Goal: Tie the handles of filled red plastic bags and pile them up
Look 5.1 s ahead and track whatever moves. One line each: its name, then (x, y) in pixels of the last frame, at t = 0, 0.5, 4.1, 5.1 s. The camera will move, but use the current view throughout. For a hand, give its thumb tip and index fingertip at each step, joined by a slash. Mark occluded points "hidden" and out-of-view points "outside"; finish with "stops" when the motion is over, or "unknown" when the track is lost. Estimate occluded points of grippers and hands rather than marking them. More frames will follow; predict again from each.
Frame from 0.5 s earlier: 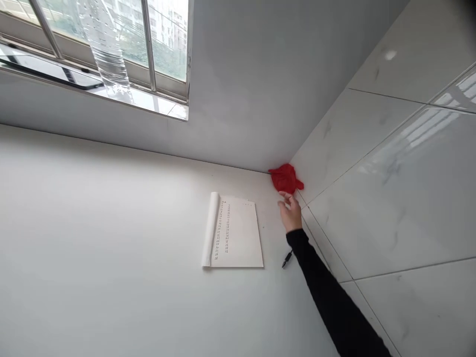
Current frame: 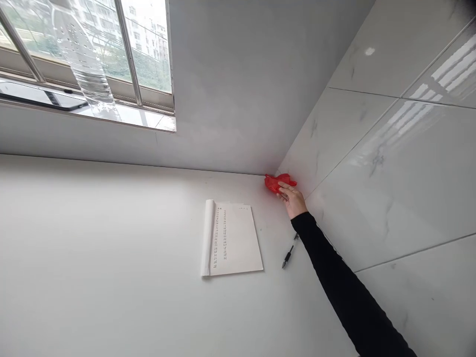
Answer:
red plastic bag: (278, 182) outside outside hidden
right hand: (280, 184)/(279, 182) outside outside unknown

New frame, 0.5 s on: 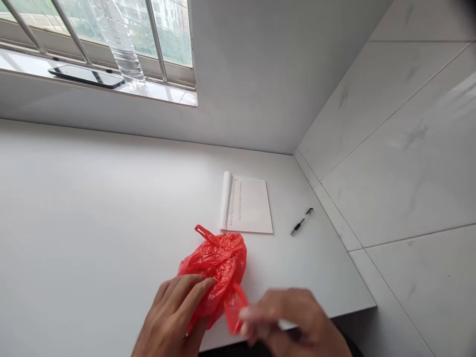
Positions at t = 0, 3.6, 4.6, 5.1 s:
red plastic bag: (216, 273) (181, 342) outside outside
right hand: (256, 333)/(237, 332) (234, 317)/(225, 292) (288, 313)/(278, 325) unknown

